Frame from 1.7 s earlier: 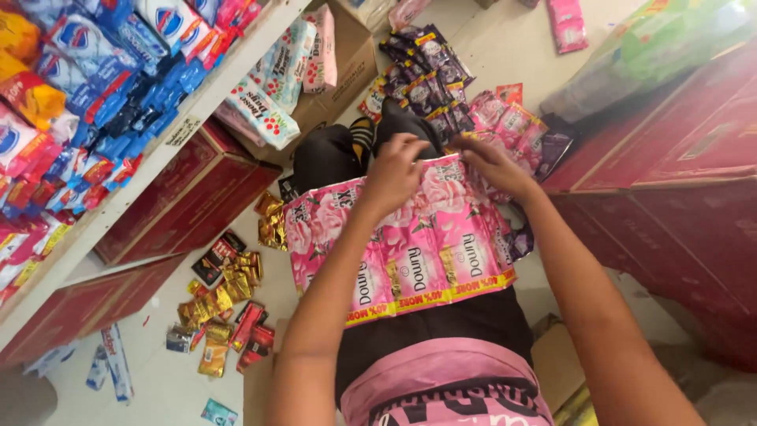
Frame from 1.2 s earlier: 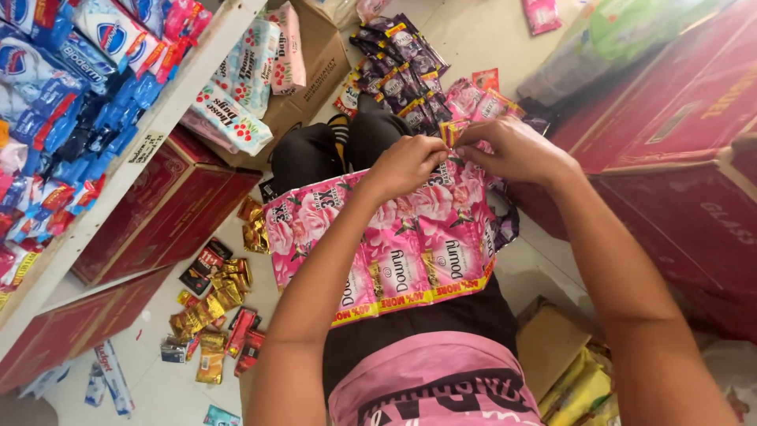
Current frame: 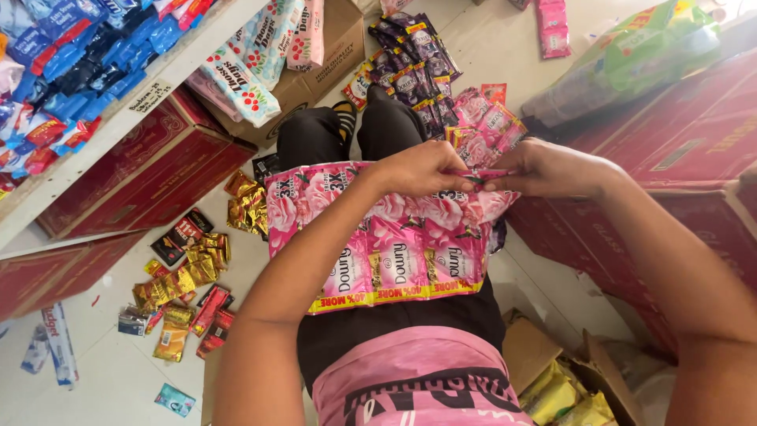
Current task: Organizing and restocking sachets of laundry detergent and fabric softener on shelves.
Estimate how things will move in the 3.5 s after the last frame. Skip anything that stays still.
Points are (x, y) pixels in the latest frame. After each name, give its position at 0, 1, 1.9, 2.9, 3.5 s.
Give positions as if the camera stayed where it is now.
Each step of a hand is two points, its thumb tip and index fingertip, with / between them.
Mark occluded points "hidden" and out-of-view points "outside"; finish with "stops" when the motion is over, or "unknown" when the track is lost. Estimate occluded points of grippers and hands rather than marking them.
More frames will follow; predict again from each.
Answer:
pink Downy sachet: hidden (489, 221) (501, 218) (509, 243) (569, 267)
left hand: (468, 191)/(454, 189) (464, 168)/(450, 137) (457, 167)/(444, 138) (490, 236)/(478, 197) (497, 238)/(490, 206)
right hand: (496, 190)/(493, 186) (505, 177)/(493, 190) (548, 187)/(528, 199) (539, 222)/(539, 231) (607, 232)/(603, 232)

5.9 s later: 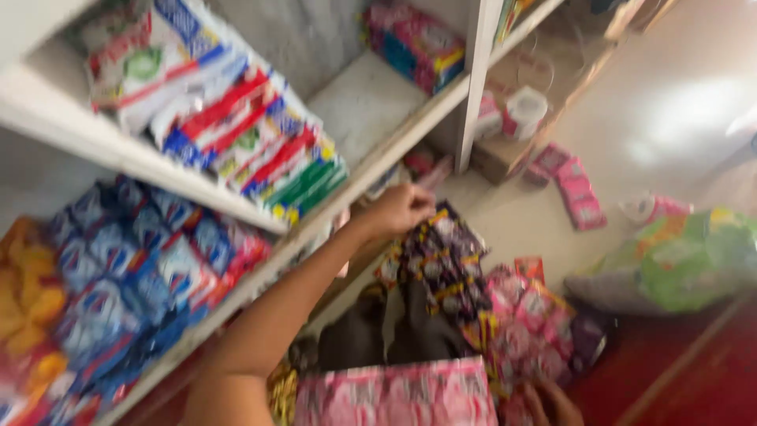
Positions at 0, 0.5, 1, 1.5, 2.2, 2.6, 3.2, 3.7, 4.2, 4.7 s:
strip of pink Downy sachets: (393, 400) outside outside outside outside outside outside outside outside outside
left hand: (430, 196)/(426, 197) (419, 387)/(417, 363) (431, 390)/(428, 369) (443, 403)/(441, 393) (451, 399)/(449, 391) (454, 400)/(448, 390) (458, 400)/(449, 391) (462, 384)/(446, 380) (443, 392)/(431, 373) outside/(454, 405)
right hand: (537, 374)/(536, 367) (485, 387)/(487, 367) (447, 389)/(440, 369) (451, 405)/(457, 398) (506, 387)/(495, 403) (515, 416)/outside outside outside outside outside

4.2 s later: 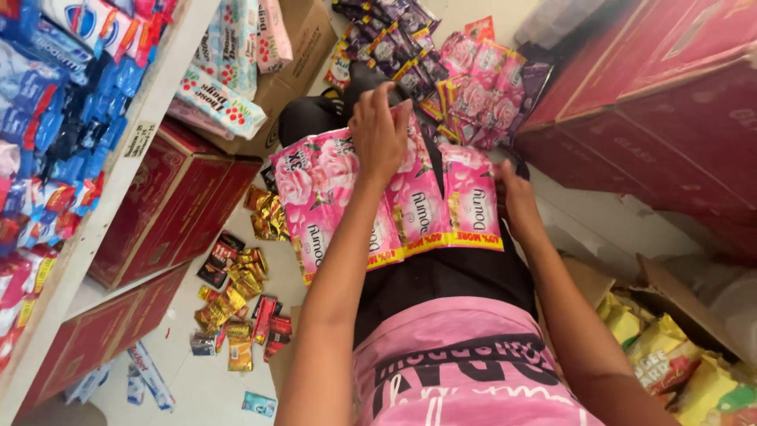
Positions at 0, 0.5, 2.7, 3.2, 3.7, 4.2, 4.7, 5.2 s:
strip of pink Downy sachets: (355, 193) (365, 192) hidden hidden (347, 152) (361, 208) (366, 217) (358, 222)
pink Downy sachet: (471, 198) (480, 188) outside outside outside hidden hidden hidden
left hand: (412, 103)/(399, 99) (446, 153)/(426, 122) outside outside outside (292, 232)/(304, 227) (300, 250)/(307, 240) (344, 237)/(343, 213)
right hand: (510, 161)/(486, 177) (502, 164)/(507, 166) unknown

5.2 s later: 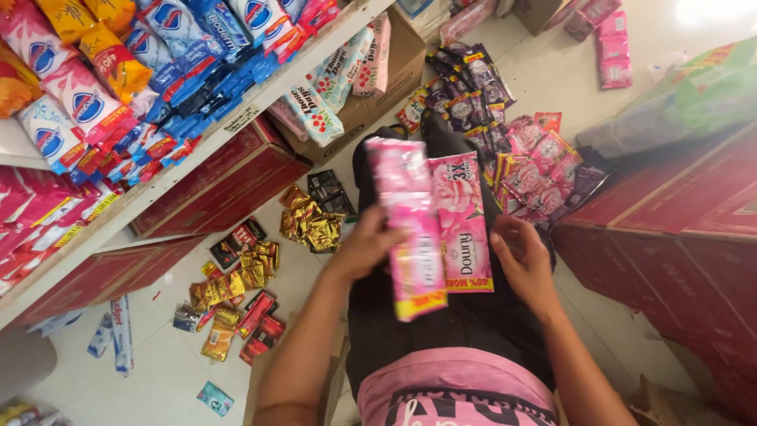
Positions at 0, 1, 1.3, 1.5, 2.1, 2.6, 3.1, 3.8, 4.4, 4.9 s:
left hand: (409, 233)/(411, 213) (352, 219)/(323, 186) (413, 176)/(413, 155) (422, 172)/(428, 163) (439, 173)/(437, 170) (443, 171)/(440, 166) (444, 170)/(441, 165) (441, 167)/(440, 165) (449, 189)/(437, 168) (436, 194)/(429, 171)
right hand: (495, 238)/(497, 222) (515, 220)/(520, 204) (462, 172)/(463, 153) (443, 170)/(441, 154) (447, 168)/(449, 165) (452, 167)/(452, 169) (454, 165)/(453, 168) (514, 170)/(512, 161) (542, 204)/(539, 198) unknown

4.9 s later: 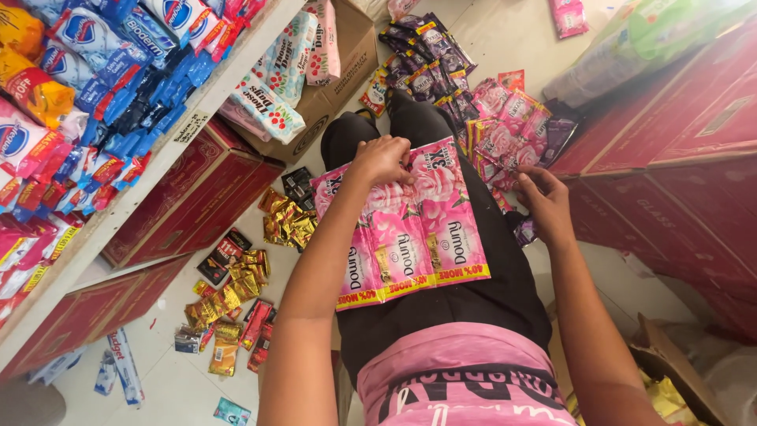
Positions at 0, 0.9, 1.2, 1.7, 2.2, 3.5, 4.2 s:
strip of pink Downy sachets: (400, 225) (398, 225) (393, 230) (384, 235) (388, 234) (424, 218) (445, 219)
left hand: (412, 184)/(400, 162) (404, 170)/(393, 149) (393, 174)/(382, 154) (372, 171)/(358, 151) (382, 167)/(368, 148) (432, 183)/(421, 166) (434, 181)/(434, 181)

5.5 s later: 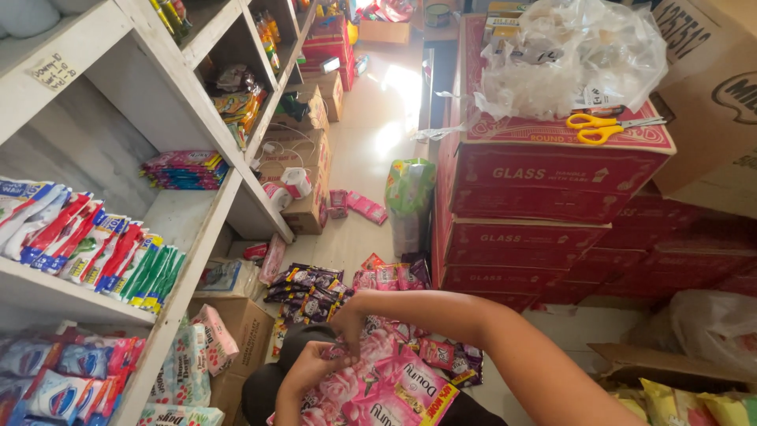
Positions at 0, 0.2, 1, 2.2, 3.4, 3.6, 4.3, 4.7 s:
strip of pink Downy sachets: (378, 385) (378, 383) (378, 421) (370, 396) (374, 390) stops
left hand: (350, 360)/(353, 355) (351, 360)/(355, 355) (356, 360)/(355, 359) (366, 349)/(354, 333) (348, 326)/(333, 319) (348, 324)/(333, 318) (351, 322)/(335, 316) (352, 324)/(339, 315)
right hand: (356, 360)/(348, 349) (360, 360)/(353, 352) (374, 357)/(366, 352) (377, 310)/(381, 309) (398, 315)/(407, 329) (402, 314)/(407, 328) (412, 319)/(410, 333) (417, 324)/(420, 340)

